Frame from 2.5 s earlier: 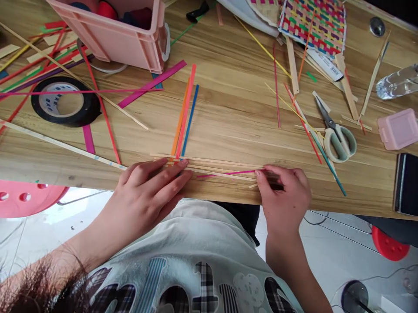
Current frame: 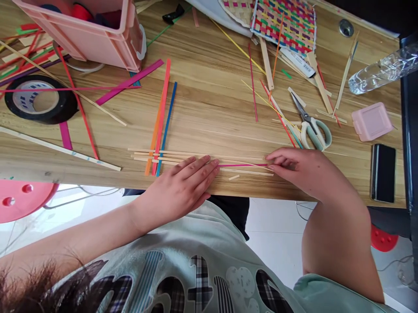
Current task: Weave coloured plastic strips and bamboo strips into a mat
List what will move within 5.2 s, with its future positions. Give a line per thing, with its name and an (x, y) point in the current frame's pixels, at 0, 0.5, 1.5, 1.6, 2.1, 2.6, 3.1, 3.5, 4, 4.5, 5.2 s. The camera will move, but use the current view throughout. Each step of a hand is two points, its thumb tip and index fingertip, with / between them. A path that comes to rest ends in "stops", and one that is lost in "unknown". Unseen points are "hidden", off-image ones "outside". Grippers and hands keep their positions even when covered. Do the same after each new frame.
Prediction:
thin magenta plastic strip: (240, 165) (239, 164) (237, 162) (237, 160) (218, 141) (198, 159) (190, 169) (174, 169) (170, 151) (171, 133) (178, 125)
left hand: (209, 191)/(220, 169) (209, 192)/(219, 169) (209, 192)/(217, 168) (209, 192)/(217, 168) (206, 193)/(217, 174) (137, 174)/(143, 158) (140, 175)/(147, 157) (140, 177)/(148, 158) (143, 178)/(149, 158) (151, 183)/(159, 159) (154, 173)/(161, 161)
right hand: (269, 165)/(265, 163) (268, 164)/(267, 168) (268, 160)/(268, 163) (266, 158)/(265, 159) (237, 128)/(231, 130) (215, 122)/(215, 123) (206, 138)/(206, 143) (189, 138)/(191, 144) (169, 116)/(174, 123) (186, 166)/(167, 141) (178, 171)/(174, 144)

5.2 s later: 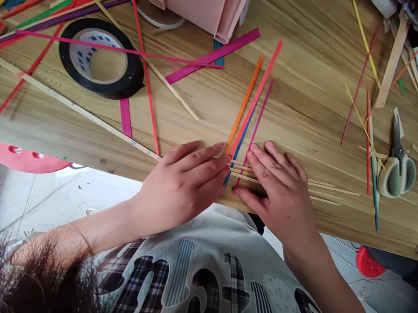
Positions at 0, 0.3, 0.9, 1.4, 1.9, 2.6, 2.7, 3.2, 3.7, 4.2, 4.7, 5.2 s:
thin magenta plastic strip: (255, 132) (252, 128) (249, 133) (250, 130) (249, 130) (248, 130) (250, 132) (249, 132) (249, 129) (246, 129) (247, 131) (244, 133)
left hand: (218, 185)/(229, 174) (218, 185)/(229, 174) (220, 186)/(229, 176) (227, 185)/(230, 174) (225, 183)/(230, 176) (225, 183)/(230, 174) (226, 185)/(229, 174) (218, 184)/(232, 175) (219, 183)/(231, 177) (218, 183)/(231, 178) (217, 172)/(227, 156) (217, 171)/(226, 158)
right hand: (238, 185)/(245, 154) (238, 181)/(242, 149) (235, 176)/(237, 146) (234, 185)/(239, 162) (233, 184)/(238, 159) (231, 181)/(238, 155) (233, 184)/(239, 156) (229, 185)/(232, 162) (229, 184)/(234, 159) (227, 183)/(233, 158) (234, 178)/(237, 162) (234, 177)/(234, 163)

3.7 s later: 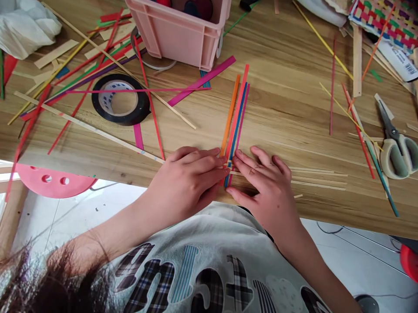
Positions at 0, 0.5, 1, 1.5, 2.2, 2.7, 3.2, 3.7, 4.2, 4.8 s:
thin magenta plastic strip: (240, 133) (237, 134) (237, 135) (236, 137) (238, 140) (240, 138) (240, 140) (248, 143) (248, 140) (248, 140)
partly woven mat of bamboo and coloured strips: (228, 167) (228, 167) (228, 167) (228, 167) (226, 166) (226, 165) (226, 163) (227, 158) (227, 156) (230, 161)
left hand: (220, 183)/(230, 176) (219, 182)/(230, 177) (217, 173)/(223, 158) (217, 172)/(224, 160) (210, 162)/(226, 156) (202, 175)/(215, 166) (203, 181)/(212, 170) (209, 175)/(212, 155) (209, 175)/(214, 156) (209, 181)/(218, 166)
right hand: (230, 183)/(231, 161) (228, 183)/(230, 159) (234, 177)/(233, 162) (234, 176)/(231, 164) (243, 175)/(239, 178) (244, 176)/(239, 178) (238, 178)/(232, 176) (219, 180)/(215, 167) (219, 179)/(217, 167) (227, 182)/(222, 174)

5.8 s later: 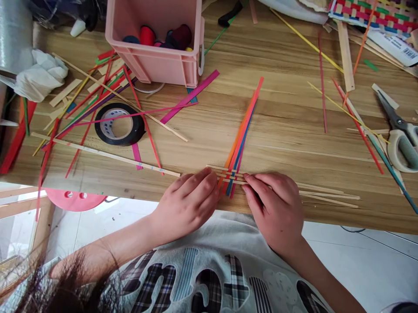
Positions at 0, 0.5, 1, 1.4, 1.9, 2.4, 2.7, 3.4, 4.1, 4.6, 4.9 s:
left hand: (214, 196)/(219, 186) (219, 195)/(228, 187) (227, 187)/(231, 178) (223, 187)/(230, 179) (220, 189)/(227, 183) (219, 189)/(226, 182) (219, 191)/(226, 183) (219, 190)/(227, 183) (220, 189)/(227, 182) (220, 188)/(226, 183) (225, 189)/(231, 183)
right hand: (248, 186)/(246, 177) (257, 182)/(251, 178) (258, 180)/(252, 183) (259, 180)/(253, 183) (259, 179)/(253, 183) (261, 180)/(252, 181) (257, 178)/(250, 176) (256, 179)/(250, 181) (258, 179)/(250, 181) (259, 179)/(250, 182) (252, 184)/(248, 178)

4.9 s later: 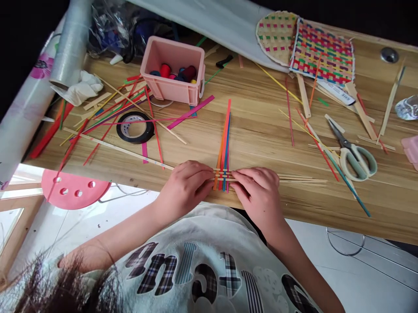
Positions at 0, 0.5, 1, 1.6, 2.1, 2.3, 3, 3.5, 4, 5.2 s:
left hand: (212, 182)/(217, 177) (212, 181)/(218, 170) (211, 181)/(219, 170) (216, 183)/(220, 167) (216, 182)/(219, 171) (216, 182)/(220, 170) (215, 182)/(219, 170) (215, 181)/(219, 171) (216, 181)/(219, 170) (216, 185)/(225, 165)
right hand: (234, 181)/(231, 176) (227, 183)/(224, 172) (227, 183)/(226, 172) (229, 183)/(225, 168) (228, 182)/(225, 166) (228, 181)/(225, 164) (228, 188)/(225, 173) (228, 186)/(225, 172) unknown

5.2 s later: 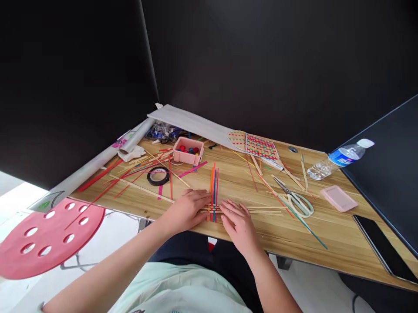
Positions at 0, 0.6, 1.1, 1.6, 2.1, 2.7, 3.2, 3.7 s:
thin magenta plastic strip: (217, 194) (217, 194) (217, 194) (217, 194) (218, 197) (227, 186) (268, 162) (332, 143)
partly woven mat of bamboo and coloured strips: (213, 209) (213, 209) (213, 209) (213, 209) (210, 211) (206, 210) (224, 189) (283, 134)
left hand: (209, 212)/(215, 198) (178, 182)/(182, 171) (141, 199)/(143, 199) (204, 222)/(211, 207) (191, 220)/(194, 217) (209, 208)/(207, 210) (229, 190)/(222, 189) (295, 131)/(289, 135)
right hand: (224, 215)/(217, 206) (253, 210)/(245, 203) unknown

